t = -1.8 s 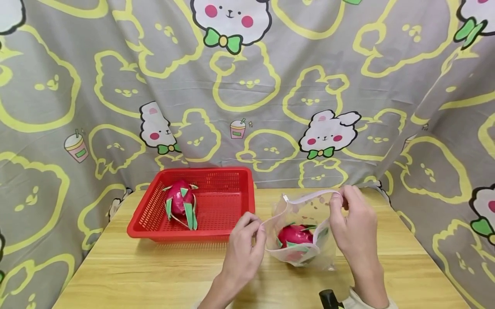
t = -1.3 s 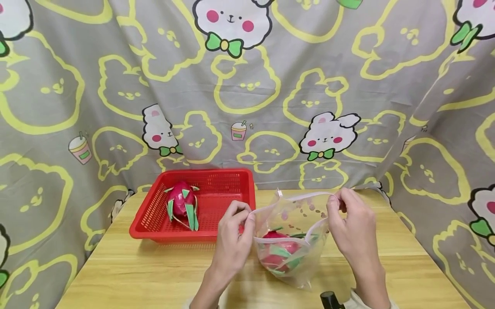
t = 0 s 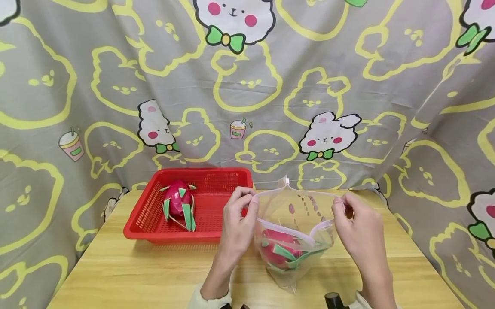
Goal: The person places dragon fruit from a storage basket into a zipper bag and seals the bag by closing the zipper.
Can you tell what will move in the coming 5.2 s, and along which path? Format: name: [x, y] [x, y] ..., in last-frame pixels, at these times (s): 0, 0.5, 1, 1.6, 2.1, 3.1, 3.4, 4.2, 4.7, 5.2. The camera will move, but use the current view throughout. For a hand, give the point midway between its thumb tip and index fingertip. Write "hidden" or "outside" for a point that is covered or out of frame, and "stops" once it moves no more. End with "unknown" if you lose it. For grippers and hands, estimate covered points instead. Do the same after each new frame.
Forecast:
pink dragon fruit with green leaves: [178, 200] [178, 200] [178, 200] [178, 200] [178, 200] [178, 200] [183, 198] [184, 199] [183, 201] [188, 201]
left hand: [260, 208] [263, 212] [267, 216] [264, 214] [232, 201] [191, 202] [185, 201] [175, 206] [168, 202] [174, 209]

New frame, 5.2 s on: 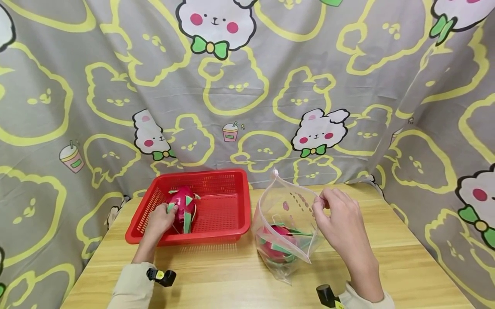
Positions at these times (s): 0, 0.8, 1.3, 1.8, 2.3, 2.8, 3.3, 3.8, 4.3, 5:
pink dragon fruit with green leaves: [183, 203] [182, 203] [170, 184] [164, 179] [165, 178] [175, 179] [181, 183] [185, 180] [205, 188] [251, 197]
left hand: [172, 212] [170, 205] [154, 193] [149, 189] [155, 182] [163, 181] [170, 179] [176, 184] [195, 193] [244, 202]
right hand: [322, 206] [320, 207] [319, 206] [318, 206] [316, 205] [315, 206] stops

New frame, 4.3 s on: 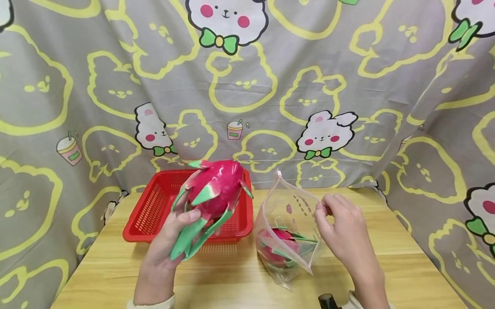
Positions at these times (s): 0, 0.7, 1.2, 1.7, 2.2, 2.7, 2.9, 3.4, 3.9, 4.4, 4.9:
clear plastic zipper bag: [287, 229] [293, 242] [293, 244] [288, 248] [287, 248] [288, 245] [288, 244] [285, 242] [284, 241] [284, 236] [284, 236]
pink dragon fruit with green leaves: [216, 191] [263, 203] [269, 214] [276, 215] [279, 216] [283, 214] [284, 213] [284, 216] [286, 215] [287, 214] [282, 213]
left hand: [201, 194] [254, 206] [271, 218] [281, 220] [285, 223] [288, 224] [288, 220] [286, 222] [288, 219] [288, 208] [273, 214]
right hand: [323, 212] [321, 213] [320, 215] [312, 216] [310, 216] [311, 218] [311, 217] [308, 218] [311, 218] [308, 217] [313, 216]

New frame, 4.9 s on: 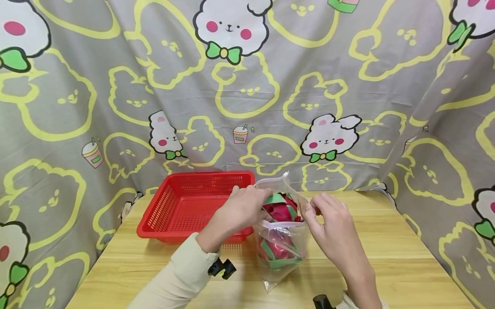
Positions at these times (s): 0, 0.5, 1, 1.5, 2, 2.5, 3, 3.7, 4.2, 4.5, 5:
clear plastic zipper bag: [282, 233] [284, 231] [281, 232] [278, 231] [277, 228] [279, 229] [274, 229] [273, 236] [276, 240] [272, 238] [269, 247]
pink dragon fruit with green leaves: [278, 248] [278, 248] [278, 248] [272, 249] [268, 245] [267, 244] [256, 238] [252, 237] [254, 241] [249, 239] [248, 240]
pink dragon fruit with green leaves: [282, 212] [288, 214] [285, 214] [284, 216] [284, 215] [288, 216] [287, 221] [286, 233] [287, 237] [284, 237] [281, 252]
left hand: [273, 213] [281, 209] [269, 214] [267, 233] [261, 230] [262, 230] [251, 221] [245, 216] [246, 217] [242, 215] [253, 220]
right hand: [310, 214] [310, 214] [310, 215] [305, 218] [303, 220] [305, 210] [315, 201] [319, 217] [318, 214] [312, 216] [283, 236]

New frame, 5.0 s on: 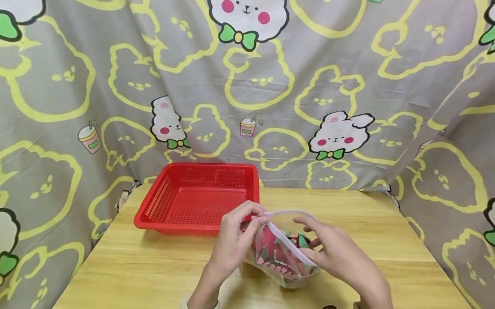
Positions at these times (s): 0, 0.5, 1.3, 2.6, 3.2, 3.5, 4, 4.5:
pink dragon fruit with green leaves: [267, 243] [266, 243] [263, 241] hidden [258, 243] [259, 244] [259, 254] [267, 244]
pink dragon fruit with green leaves: [296, 254] [295, 253] [287, 246] hidden [290, 245] [291, 245] [292, 248] [299, 241]
left hand: [269, 220] [269, 221] [270, 222] [282, 229] [267, 221] [263, 217] [265, 238] [260, 221]
right hand: [297, 237] [296, 239] [281, 232] [275, 241] [307, 223] [318, 228] [318, 228] [329, 221]

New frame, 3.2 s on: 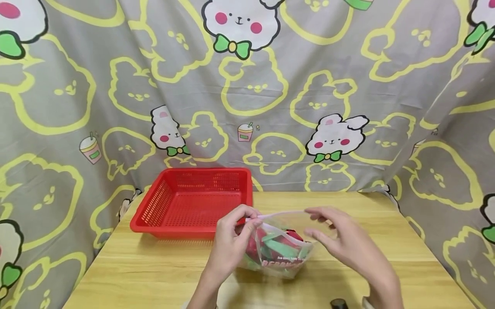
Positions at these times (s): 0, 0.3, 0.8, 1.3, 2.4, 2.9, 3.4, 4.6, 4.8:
clear plastic zipper bag: [280, 245] [284, 245] [279, 251] [285, 243] [272, 275] [265, 277] [278, 251] [282, 206] [282, 209]
pink dragon fruit with green leaves: [255, 245] [257, 246] [258, 257] [265, 246] [265, 250] [260, 250] [267, 230] [270, 189] [271, 192]
pink dragon fruit with green leaves: [286, 246] [287, 247] [290, 249] [297, 242] [287, 288] [279, 294] [284, 267] [294, 199] [295, 200]
left hand: [263, 223] [259, 219] [262, 240] [257, 223] [251, 256] [247, 272] [262, 257] [267, 214] [267, 222]
right hand: [304, 224] [314, 229] [315, 230] [326, 222] [291, 275] [280, 282] [284, 264] [295, 220] [303, 225]

